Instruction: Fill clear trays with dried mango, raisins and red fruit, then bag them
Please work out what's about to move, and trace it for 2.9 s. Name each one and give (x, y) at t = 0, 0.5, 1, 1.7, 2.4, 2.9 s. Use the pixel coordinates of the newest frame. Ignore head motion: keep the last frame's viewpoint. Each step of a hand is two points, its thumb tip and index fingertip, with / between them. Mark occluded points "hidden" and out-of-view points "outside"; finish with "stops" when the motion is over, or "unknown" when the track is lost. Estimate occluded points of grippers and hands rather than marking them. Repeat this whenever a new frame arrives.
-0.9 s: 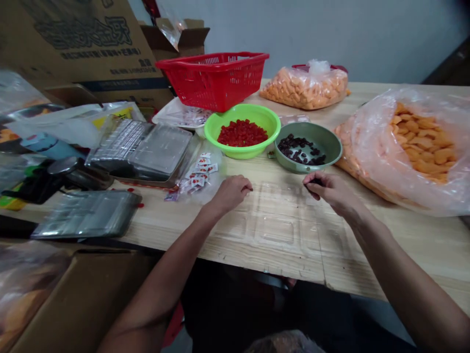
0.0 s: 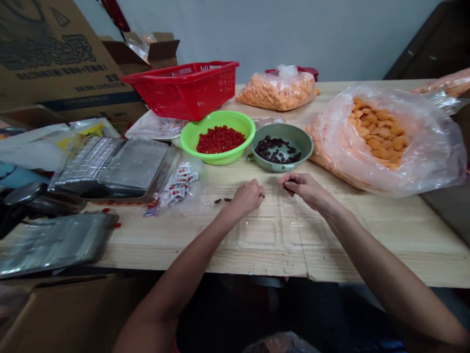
handful of dark raisins: (289, 182) (311, 180) (316, 188) (305, 193) (343, 193) (341, 197)
left hand: (260, 196)/(264, 198) (269, 197)/(269, 200) (297, 187)/(298, 192) (297, 194)/(299, 198) (337, 190)/(336, 196) (335, 191)/(340, 191)
right hand: (283, 184)/(279, 184) (305, 182)/(298, 183) (315, 190)/(304, 190) (310, 198)/(305, 194) (356, 202)/(339, 193) (367, 205)/(352, 191)

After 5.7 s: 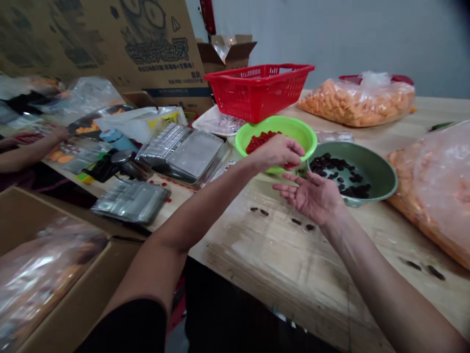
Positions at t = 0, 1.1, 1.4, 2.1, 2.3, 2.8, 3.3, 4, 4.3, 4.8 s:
handful of red dried fruit: (295, 160) (246, 205) (250, 206) (263, 208) (265, 207) (263, 206) (256, 205) (267, 208) (271, 211) (258, 204)
left hand: (296, 162)/(299, 159) (242, 202)/(245, 204) (246, 202)/(248, 202) (259, 204)/(256, 207) (259, 202)/(259, 203) (256, 198)/(260, 200) (252, 193)/(252, 197) (264, 210)/(265, 211) (266, 210)/(267, 212) (263, 158)/(267, 159)
right hand: (300, 172)/(283, 178) (263, 204)/(251, 201) (269, 198)/(261, 197) (277, 202)/(268, 199) (299, 202)/(291, 205) (270, 208)/(268, 205) (277, 204)/(272, 198) (318, 206)/(306, 201) (308, 219)/(299, 214) (324, 235)/(304, 226)

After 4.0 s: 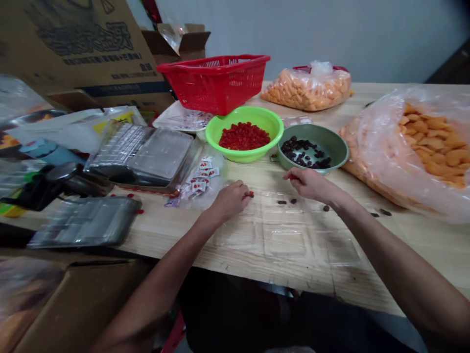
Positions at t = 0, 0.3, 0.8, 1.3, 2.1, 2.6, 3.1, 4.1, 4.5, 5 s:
handful of red dried fruit: (250, 194) (253, 196) (238, 192) stops
handful of red dried fruit: hidden hidden hidden (240, 145) (319, 199) (319, 197) (308, 194) (290, 190) (315, 193) (282, 188)
left hand: (247, 197)/(249, 199) (250, 198)/(250, 199) (237, 148)/(241, 148) (254, 138)/(250, 139) (268, 191)/(270, 191) (255, 189)/(258, 189) (253, 193)/(257, 196) (264, 187)/(266, 191) (282, 189)/(279, 190) (277, 192)/(279, 194)
right hand: (294, 183)/(284, 181) (288, 197)/(279, 194) (303, 207)/(285, 204) (305, 196)/(290, 192) (308, 191)/(299, 186) (313, 192)/(305, 186) unknown

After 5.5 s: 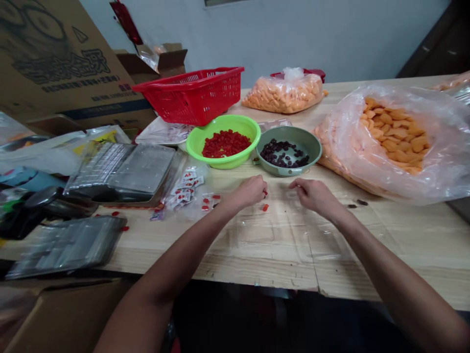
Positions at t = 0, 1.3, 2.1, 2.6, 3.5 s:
handful of red dried fruit: (299, 190) (348, 205) (337, 192) (337, 188) (311, 197)
left hand: (262, 193)/(266, 195) (289, 197)/(296, 197) (304, 191)/(305, 181) (295, 191)/(295, 195) (286, 197)/(284, 198)
right hand: (299, 190)/(290, 189) (339, 210)/(324, 205) (315, 199)/(300, 193) (322, 197)/(309, 182) (305, 196)/(303, 195)

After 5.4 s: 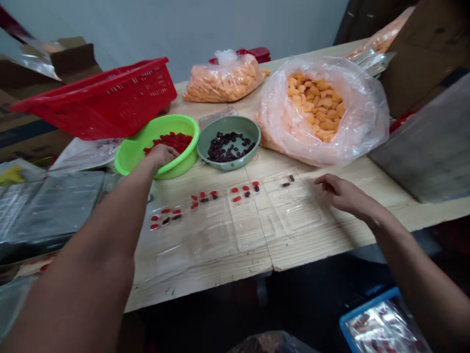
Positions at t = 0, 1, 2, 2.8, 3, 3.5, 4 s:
handful of red dried fruit: (170, 152) (276, 187) (283, 181) (282, 187) (284, 186) stops
left hand: (179, 155)/(179, 157) (277, 189)/(280, 189) (276, 172)/(280, 175) (276, 185)/(277, 186) (276, 183)/(280, 186) (280, 186)/(279, 190) (284, 179)/(283, 184)
right hand: (326, 195)/(313, 185) (297, 180)/(297, 180) (313, 180)/(303, 176) (305, 194)/(290, 190) (310, 194)/(293, 191) (312, 187)/(294, 180) (309, 186)/(299, 183)

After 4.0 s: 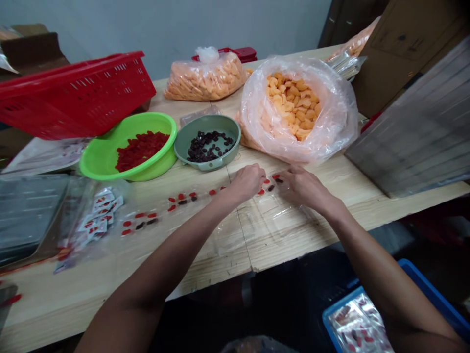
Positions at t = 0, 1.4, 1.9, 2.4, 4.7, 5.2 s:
clear plastic tray: (147, 244) (147, 244) (147, 244) (148, 253) (130, 269) (130, 269)
clear plastic tray: (281, 205) (281, 206) (254, 233) (251, 225) (242, 236) (242, 236)
small white and red sachet: hidden hidden hidden hidden (65, 257) (130, 258)
small white and red sachets: hidden hidden hidden hidden (127, 218) (165, 237)
clear bag of sachets: (98, 216) (98, 216) (98, 216) (98, 216) (104, 223) (84, 234)
left hand: (264, 178)/(264, 183) (247, 191)/(257, 192) (153, 281)/(158, 264) (160, 250)/(154, 227) (72, 253)/(69, 251) (122, 255)/(125, 252)

